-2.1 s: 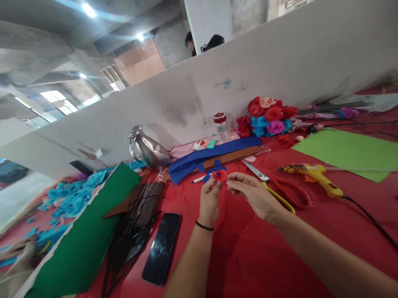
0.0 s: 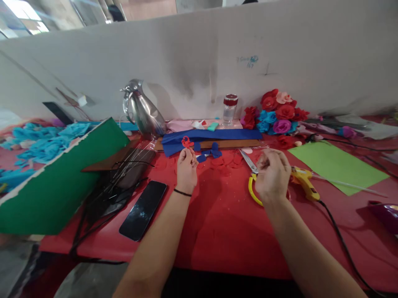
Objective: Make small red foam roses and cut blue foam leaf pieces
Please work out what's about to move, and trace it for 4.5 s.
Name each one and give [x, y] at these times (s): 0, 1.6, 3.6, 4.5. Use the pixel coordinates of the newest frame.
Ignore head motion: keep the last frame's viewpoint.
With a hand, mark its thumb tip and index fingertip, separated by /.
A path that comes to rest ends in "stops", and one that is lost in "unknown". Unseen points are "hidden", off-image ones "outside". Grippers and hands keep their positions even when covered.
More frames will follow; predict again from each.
small red foam rose with blue center: [187, 143] [213, 151] hidden hidden
yellow hot glue gun: [302, 178] [302, 178] [297, 169] [249, 186]
left hand: [190, 147]/[191, 156] [220, 161]/[218, 161] [220, 177]/[219, 178] [218, 183]/[217, 179]
right hand: [265, 151]/[266, 158] [224, 166]/[227, 159] [290, 174]/[288, 175] [243, 197]/[247, 194]

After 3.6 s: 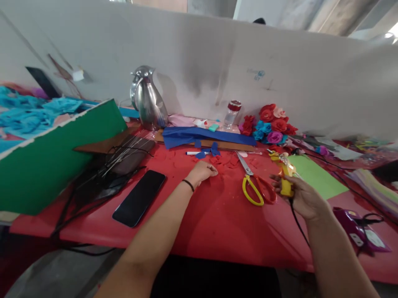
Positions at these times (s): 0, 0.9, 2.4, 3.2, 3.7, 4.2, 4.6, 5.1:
small red foam rose with blue center: hidden hidden hidden [217, 161] [221, 155] [225, 161] [225, 156] [229, 158]
yellow hot glue gun: [287, 174] [244, 185] [245, 184] [281, 173] stops
left hand: [218, 175]/[218, 175] [215, 181]/[215, 176] [211, 181]/[216, 178] [216, 172]/[215, 171] [218, 160]/[219, 166] [219, 164]/[221, 166] [229, 164]/[226, 169] [229, 165]/[228, 169]
right hand: [280, 178]/[278, 179] [238, 195]/[241, 193] [242, 193]/[244, 190] [247, 170]/[244, 166] [232, 165]/[228, 169] [242, 158]/[238, 162] [239, 159]/[235, 162] [240, 158]/[235, 162]

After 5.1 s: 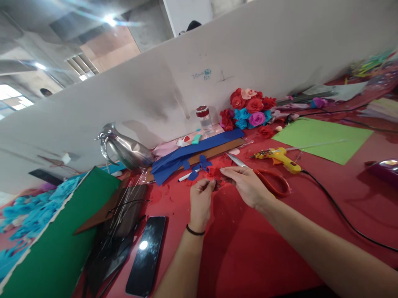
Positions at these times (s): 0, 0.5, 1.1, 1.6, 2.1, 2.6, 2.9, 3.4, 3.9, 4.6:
left hand: [217, 179]/[219, 183] [218, 180]/[220, 184] [215, 181]/[219, 184] [215, 182]/[220, 184] [214, 186]/[219, 191] [212, 182]/[217, 185] [211, 182]/[218, 185] [213, 182]/[219, 187] [214, 182]/[219, 186] [209, 181]/[213, 187]
right hand: [221, 170]/[219, 175] [219, 172]/[218, 178] [219, 176]/[218, 180] [214, 180]/[214, 180] [213, 180]/[216, 182] [215, 181]/[214, 176] [218, 178]/[217, 178] [218, 180]/[217, 181] [222, 179]/[222, 184] [220, 180]/[219, 182]

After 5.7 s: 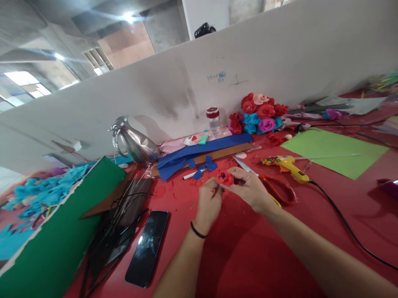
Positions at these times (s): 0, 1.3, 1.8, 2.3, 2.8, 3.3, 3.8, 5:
small red foam rose with blue center: [225, 178] [214, 171] [215, 171] [220, 173] [224, 174] [219, 173] [224, 173] [222, 172]
left hand: [223, 185]/[226, 191] [215, 179]/[218, 191] [211, 182]/[216, 191] [212, 183]/[218, 186] [216, 184]/[221, 189] [218, 180]/[221, 190] [219, 185]/[223, 194] [215, 180]/[218, 180]
right hand: [221, 183]/[223, 184] [226, 183]/[222, 184] [223, 181]/[224, 187] [222, 182]/[229, 188] [226, 179]/[236, 191] [228, 179]/[228, 178] [220, 183]/[221, 179] [220, 181]/[221, 183]

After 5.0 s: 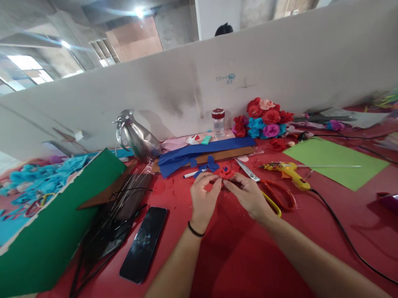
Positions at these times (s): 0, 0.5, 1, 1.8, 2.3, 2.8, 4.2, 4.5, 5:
small red foam rose with blue center: [226, 173] [225, 173] [228, 173] [216, 175] [221, 176] [224, 180] [221, 186] [218, 187] [226, 178]
left hand: [218, 180]/[221, 181] [219, 180]/[220, 180] [223, 183]/[225, 182] [223, 180]/[221, 178] [223, 181]/[227, 179] [214, 176]/[218, 178] [218, 180]/[215, 176] [216, 178]/[217, 176] [226, 184]/[226, 181]
right hand: [223, 181]/[223, 184] [223, 182]/[224, 186] [229, 183]/[226, 187] [227, 185]/[223, 187] [226, 184]/[225, 182] [228, 183]/[225, 185] [229, 185]/[222, 188] [226, 188]/[220, 191] [225, 183]/[227, 184]

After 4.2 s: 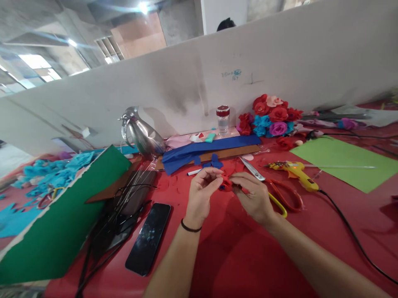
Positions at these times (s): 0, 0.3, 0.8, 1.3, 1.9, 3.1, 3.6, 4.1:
small red foam rose with blue center: [225, 184] [223, 185] [231, 176] [230, 173] [229, 171] [228, 175] [230, 176] [233, 177]
left hand: [222, 178]/[220, 174] [221, 176]/[221, 174] [231, 182]/[231, 179] [234, 182]/[230, 184] [235, 181]/[229, 185] [230, 178]/[230, 178] [233, 179]/[232, 179] [235, 181]/[235, 185]
right hand: [234, 184]/[226, 186] [231, 187]/[225, 189] [229, 181]/[231, 182] [228, 181]/[229, 181] [229, 180]/[229, 183] [240, 173]/[239, 181] [240, 172]/[239, 181] [242, 172]/[243, 181]

